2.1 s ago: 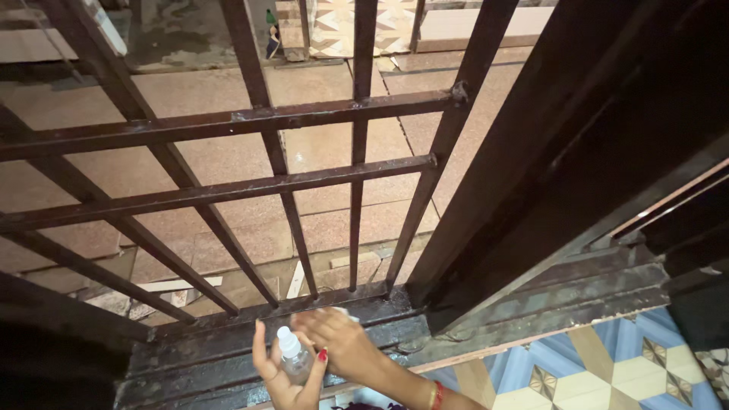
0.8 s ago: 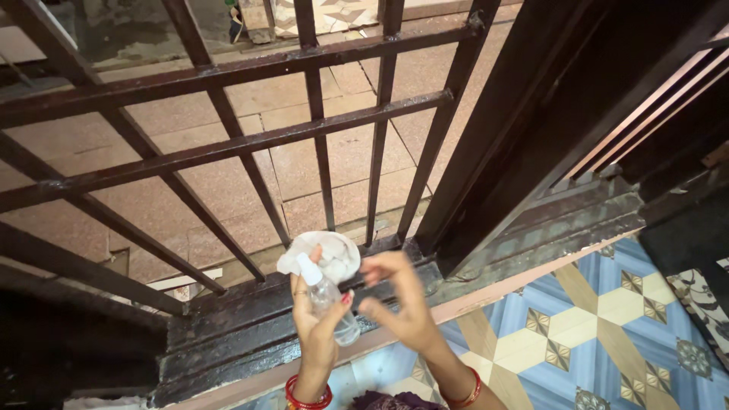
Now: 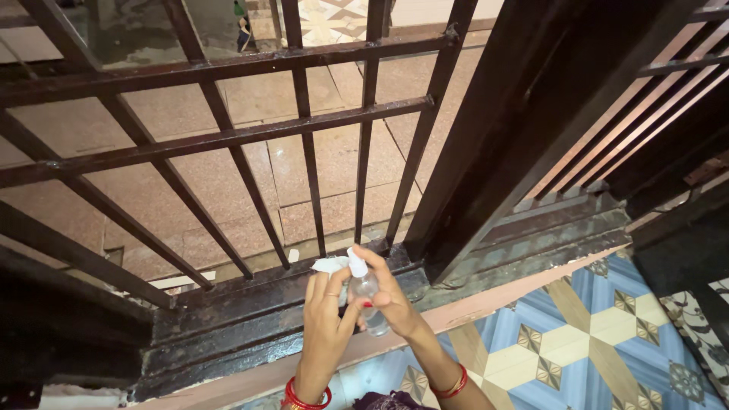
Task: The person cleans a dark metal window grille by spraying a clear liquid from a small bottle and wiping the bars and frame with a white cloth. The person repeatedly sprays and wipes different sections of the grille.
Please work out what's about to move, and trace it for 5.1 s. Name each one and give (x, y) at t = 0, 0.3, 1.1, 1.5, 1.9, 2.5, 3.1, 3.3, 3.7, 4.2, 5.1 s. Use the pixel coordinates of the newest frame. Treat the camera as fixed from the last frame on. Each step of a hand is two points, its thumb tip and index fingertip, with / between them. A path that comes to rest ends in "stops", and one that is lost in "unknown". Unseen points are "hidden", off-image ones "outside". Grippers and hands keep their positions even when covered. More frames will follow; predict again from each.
small clear spray bottle: (367, 294) (398, 284) (422, 298) (416, 301) (428, 304) (401, 311) (356, 304) (316, 296) (221, 251) (273, 258) (346, 305)
white cloth: (331, 271) (322, 261) (338, 173) (341, 221) (343, 161) (334, 243) (306, 290) (291, 293) (185, 267) (202, 201) (251, 292)
left hand: (364, 297)/(354, 270) (322, 276)/(320, 254) (333, 198)/(339, 154) (336, 238)/(353, 208) (332, 180)/(338, 141) (326, 263)/(341, 234) (293, 317)/(306, 281) (276, 321)/(288, 285) (201, 287)/(175, 255) (198, 207)/(174, 188) (253, 316)/(247, 283)
right hand: (374, 296)/(364, 245) (377, 289)/(393, 232) (402, 302)/(422, 242) (396, 307)/(412, 247) (407, 309)/(426, 249) (381, 316)/(399, 257) (338, 311)/(343, 270) (302, 303)/(296, 264) (206, 268)/(154, 241) (255, 269)/(254, 222) (330, 315)/(333, 275)

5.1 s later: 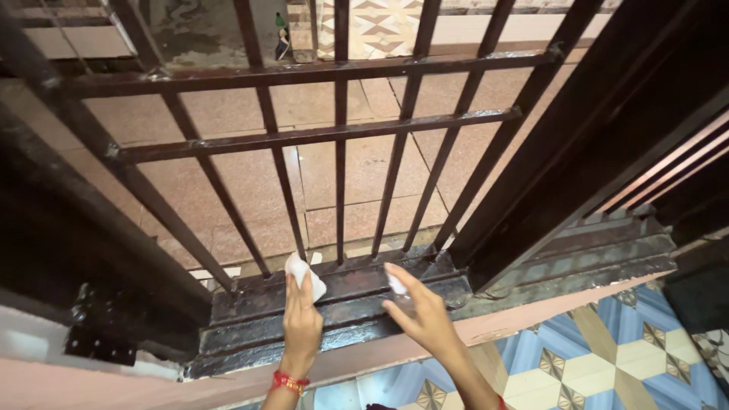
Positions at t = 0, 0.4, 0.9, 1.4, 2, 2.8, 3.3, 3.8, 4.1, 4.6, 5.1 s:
small clear spray bottle: (402, 295) (468, 300) (458, 276) (517, 300) (540, 305) (551, 299) (523, 297) (524, 310) (520, 316) (497, 318) (468, 329)
white cloth: (304, 277) (366, 267) (399, 239) (474, 162) (493, 180) (548, 144) (467, 243) (454, 257) (462, 273) (462, 282) (306, 321)
left hand: (303, 301)/(302, 268) (361, 298)/(372, 269) (397, 266)/(408, 222) (469, 197)/(486, 152) (479, 203)/(482, 160) (549, 182)/(557, 130) (475, 265)/(470, 231) (460, 280)/(457, 253) (455, 300)/(471, 273) (454, 305)/(465, 283) (296, 346)/(313, 319)
right hand: (385, 304)/(391, 265) (442, 301)/(467, 264) (435, 280)/(453, 241) (486, 297)/(523, 256) (508, 305)/(549, 265) (520, 299)/(561, 261) (496, 296)/(524, 260) (498, 311)/(524, 277) (494, 316)/(522, 282) (472, 319)/(499, 285) (445, 330)/(468, 293)

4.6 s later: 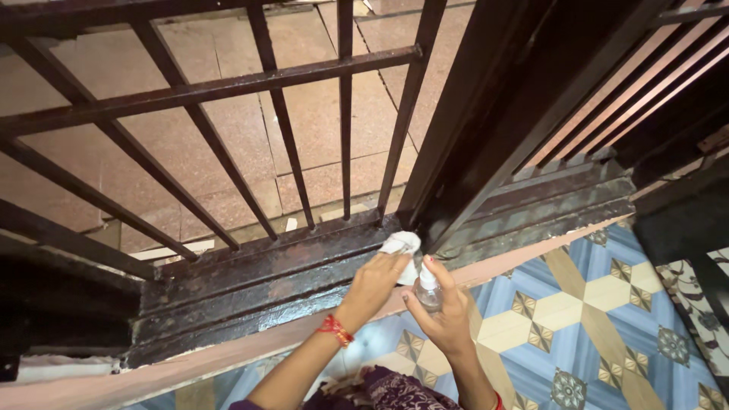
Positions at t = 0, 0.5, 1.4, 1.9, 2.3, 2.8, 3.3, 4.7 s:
small clear spray bottle: (428, 292) (399, 305) (350, 311) (365, 320) (341, 313) (307, 312) (294, 328) (265, 347)
white cloth: (402, 253) (238, 311) (337, 252) (294, 258) (203, 292) (186, 311) (43, 227) (145, 279)
left hand: (395, 277)/(405, 254) (230, 336)/(244, 308) (352, 283)/(358, 251) (290, 270)/(285, 251) (188, 323)/(191, 282) (180, 332)/(165, 310) (92, 244)/(54, 224) (161, 299)/(154, 283)
right hand: (405, 293)/(429, 257) (378, 308)/(398, 268) (329, 315)/(344, 278) (344, 320)/(363, 284) (320, 316)/(335, 277) (289, 319)/(296, 278) (277, 335)/(284, 296) (249, 354)/(257, 313)

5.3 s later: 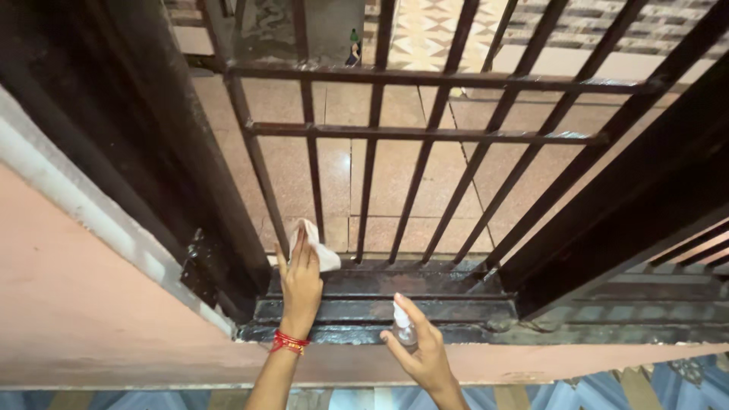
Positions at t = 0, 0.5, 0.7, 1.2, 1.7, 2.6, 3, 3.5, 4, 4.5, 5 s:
small clear spray bottle: (404, 329) (418, 314) (429, 297) (446, 239) (487, 332) (495, 331) (487, 321) (493, 327) (444, 336) (465, 339) (483, 338)
white cloth: (312, 247) (315, 265) (321, 281) (314, 175) (324, 218) (357, 178) (363, 200) (364, 253) (388, 282) (389, 276) (402, 245)
left hand: (313, 270)/(312, 254) (317, 299)/(321, 268) (322, 294)/(319, 271) (342, 192)/(326, 166) (339, 233)/(336, 217) (380, 184)/(360, 152) (372, 204)/(366, 185) (371, 250)/(375, 250) (397, 290)/(399, 276) (393, 295)/(396, 273) (410, 245)/(414, 236)
right hand: (384, 336)/(400, 296) (399, 324)/(410, 285) (407, 302)/(415, 266) (415, 251)/(437, 203) (465, 338)/(480, 289) (473, 334)/(491, 285) (467, 328)/(486, 282) (469, 331)/(489, 287) (429, 349)/(429, 310) (449, 353)/(453, 313) (464, 349)/(474, 310)

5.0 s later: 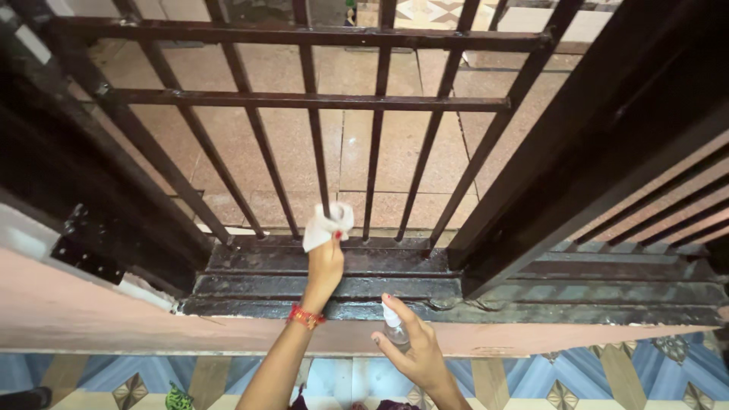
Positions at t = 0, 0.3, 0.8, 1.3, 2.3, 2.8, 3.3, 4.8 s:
small clear spray bottle: (395, 326) (406, 327) (410, 325) (420, 326) (411, 336) (429, 340) (430, 296) (465, 294)
white cloth: (327, 225) (325, 205) (323, 136) (331, 228) (351, 241) (347, 262) (371, 173) (414, 202)
left hand: (335, 226)/(340, 216) (336, 210)/(337, 200) (305, 134)/(312, 119) (336, 231)/(340, 223) (357, 246)/(360, 232) (354, 279)/(364, 261) (382, 178)/(383, 164) (424, 204)/(429, 176)
right hand: (377, 336)/(389, 297) (387, 336)/(400, 297) (389, 333)/(405, 293) (399, 334)/(417, 295) (391, 344)/(406, 305) (409, 345)/(427, 306) (407, 299)/(427, 261) (440, 293)/(475, 260)

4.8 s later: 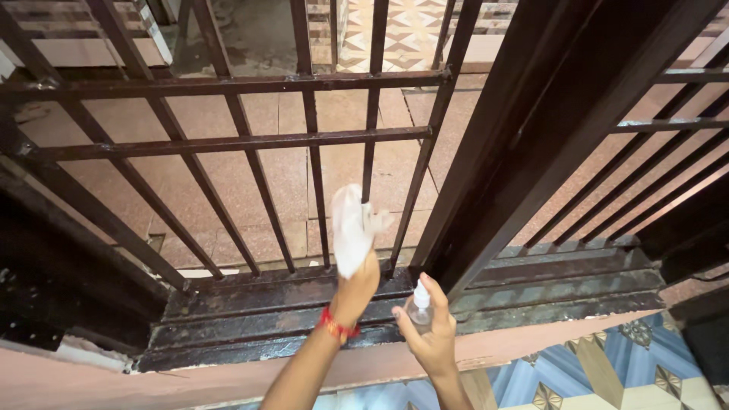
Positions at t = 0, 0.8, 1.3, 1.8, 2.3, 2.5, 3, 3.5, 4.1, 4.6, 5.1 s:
small clear spray bottle: (419, 310) (433, 330) (430, 333) (427, 334) (434, 341) (431, 345) (437, 354) (441, 355) (449, 357) (420, 357) (409, 368)
white cloth: (355, 228) (354, 255) (345, 280) (384, 263) (381, 291) (389, 250) (409, 184) (401, 217) (400, 287) (405, 285) (345, 309)
left hand: (365, 228)/(366, 202) (364, 248)/(369, 245) (352, 289)/(357, 272) (391, 278)/(398, 263) (375, 295)/(385, 284) (385, 273)/(397, 258) (424, 194)/(427, 185) (412, 229)/(416, 220) (397, 304)/(399, 292) (408, 304)/(407, 294) (347, 317)/(350, 296)
right hand: (397, 312)/(424, 275) (411, 330)/(440, 291) (407, 335)/(434, 295) (404, 340)/(430, 300) (411, 343)/(438, 303) (408, 349)/(435, 308) (413, 357)/(439, 318) (417, 357)/(445, 317) (426, 359)/(453, 320) (400, 360)/(422, 321) (387, 370)/(413, 330)

